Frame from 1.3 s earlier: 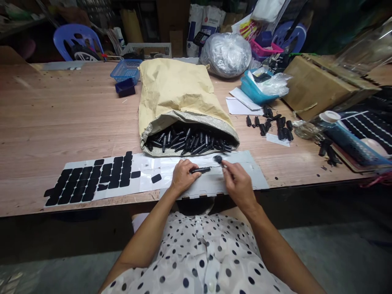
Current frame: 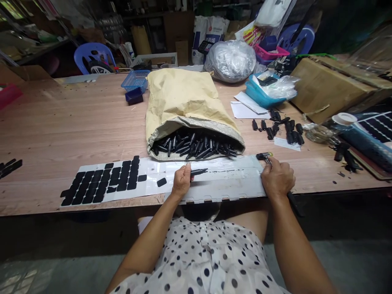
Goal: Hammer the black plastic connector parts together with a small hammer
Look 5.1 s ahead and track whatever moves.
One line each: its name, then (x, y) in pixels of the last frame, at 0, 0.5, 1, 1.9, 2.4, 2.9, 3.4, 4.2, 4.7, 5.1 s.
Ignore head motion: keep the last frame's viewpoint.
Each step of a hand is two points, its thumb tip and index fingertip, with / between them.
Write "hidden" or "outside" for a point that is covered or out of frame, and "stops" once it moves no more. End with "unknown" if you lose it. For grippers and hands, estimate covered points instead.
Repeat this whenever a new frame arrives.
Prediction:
small hammer: (265, 158) (267, 159) (266, 158) (264, 157) (255, 156) (213, 174) (215, 175) (261, 161) stops
black plastic connector: hidden hidden hidden (204, 175) (206, 174) (205, 175) (204, 176) (208, 191) hidden hidden
left hand: (189, 161)/(191, 179) (205, 203)/(197, 206) (181, 167)/(181, 171) (203, 178)/(204, 175) (207, 178)/(206, 175) (207, 178)/(209, 174) (207, 178)/(209, 175) (208, 194)/(208, 191) (201, 176)/(199, 172) (189, 150)/(186, 150)
right hand: (268, 165)/(266, 159) (268, 164)/(267, 159) (267, 164)/(267, 159) (266, 165)/(265, 159) (254, 167)/(250, 157) (218, 183)/(210, 173) (221, 182)/(214, 175) (262, 169)/(261, 162) stops

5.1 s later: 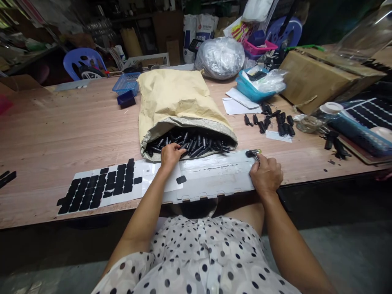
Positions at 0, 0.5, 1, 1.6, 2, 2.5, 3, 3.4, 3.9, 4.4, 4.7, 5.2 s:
small hammer: (254, 154) (255, 154) (257, 153) (202, 172) (209, 169) (260, 154) (258, 154) (258, 154) (256, 153) (257, 153) (264, 150) (205, 171)
black plastic connector: (182, 148) (196, 173) (199, 172) (196, 172) (199, 172) (200, 171) (206, 193) hidden hidden hidden hidden hidden
left hand: (184, 150)/(181, 150) (196, 177)/(197, 173) (199, 175)/(200, 172) (200, 176)/(202, 173) (200, 175)/(201, 172) (197, 169)/(200, 173) (204, 190)/(204, 193) (200, 193)/(202, 189) (187, 140)/(185, 138) (197, 177)/(197, 175) (200, 177)/(199, 174) (200, 176)/(200, 174)
right hand: (256, 162)/(255, 156) (257, 163)/(256, 156) (257, 162)/(255, 153) (209, 179)/(200, 171) (215, 177)/(207, 169) (264, 161)/(260, 155) (261, 161)/(259, 155) (260, 162)/(258, 156) (258, 161)/(256, 156) (259, 161)/(258, 155) (265, 161)/(263, 150) (209, 179)/(202, 170)

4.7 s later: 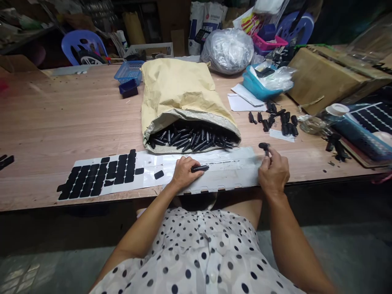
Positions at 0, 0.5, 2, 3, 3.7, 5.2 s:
small hammer: (265, 148) (206, 165) (260, 150) (260, 150) (260, 151) (265, 145)
black plastic connector: (200, 168) (198, 167) (203, 201) hidden hidden hidden
black plastic connector: hidden hidden hidden (179, 148) (198, 168) (198, 168)
left hand: (200, 171)/(200, 168) (201, 170)/(200, 168) (202, 204)/(202, 201) (180, 152)/(182, 149) (198, 170)/(200, 167) (198, 171)/(200, 168)
right hand: (265, 158)/(264, 148) (210, 173)/(204, 164) (263, 157)/(262, 151) (262, 157)/(260, 151) (263, 157)/(261, 150) (268, 154)/(265, 147)

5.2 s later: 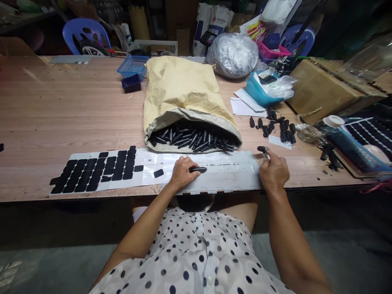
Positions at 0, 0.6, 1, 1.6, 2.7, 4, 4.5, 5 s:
small hammer: (264, 151) (261, 153) (260, 153) (260, 153) (261, 153) (219, 161) (261, 151) (261, 151)
black plastic connector: (198, 169) (198, 202) hidden hidden hidden hidden hidden hidden
black plastic connector: hidden hidden hidden (174, 146) (201, 166) stops
left hand: (197, 172)/(199, 169) (195, 206)/(200, 202) (195, 188)/(198, 186) (176, 150)/(175, 146) (198, 169)/(199, 166) (200, 170)/(201, 168) (200, 168)/(199, 168) (196, 163)/(195, 172)
right hand: (266, 160)/(264, 153) (262, 159)/(260, 154) (262, 161)/(260, 154) (260, 160)/(260, 154) (263, 161)/(263, 154) (222, 171)/(216, 162) (264, 158)/(262, 152) (261, 158)/(261, 152)

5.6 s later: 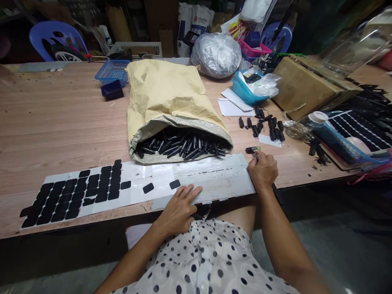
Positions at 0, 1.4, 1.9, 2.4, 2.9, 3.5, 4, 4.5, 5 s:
left hand: (191, 218)/(193, 218) (192, 180)/(193, 178) (192, 181)/(193, 178) (187, 180)/(185, 183) stops

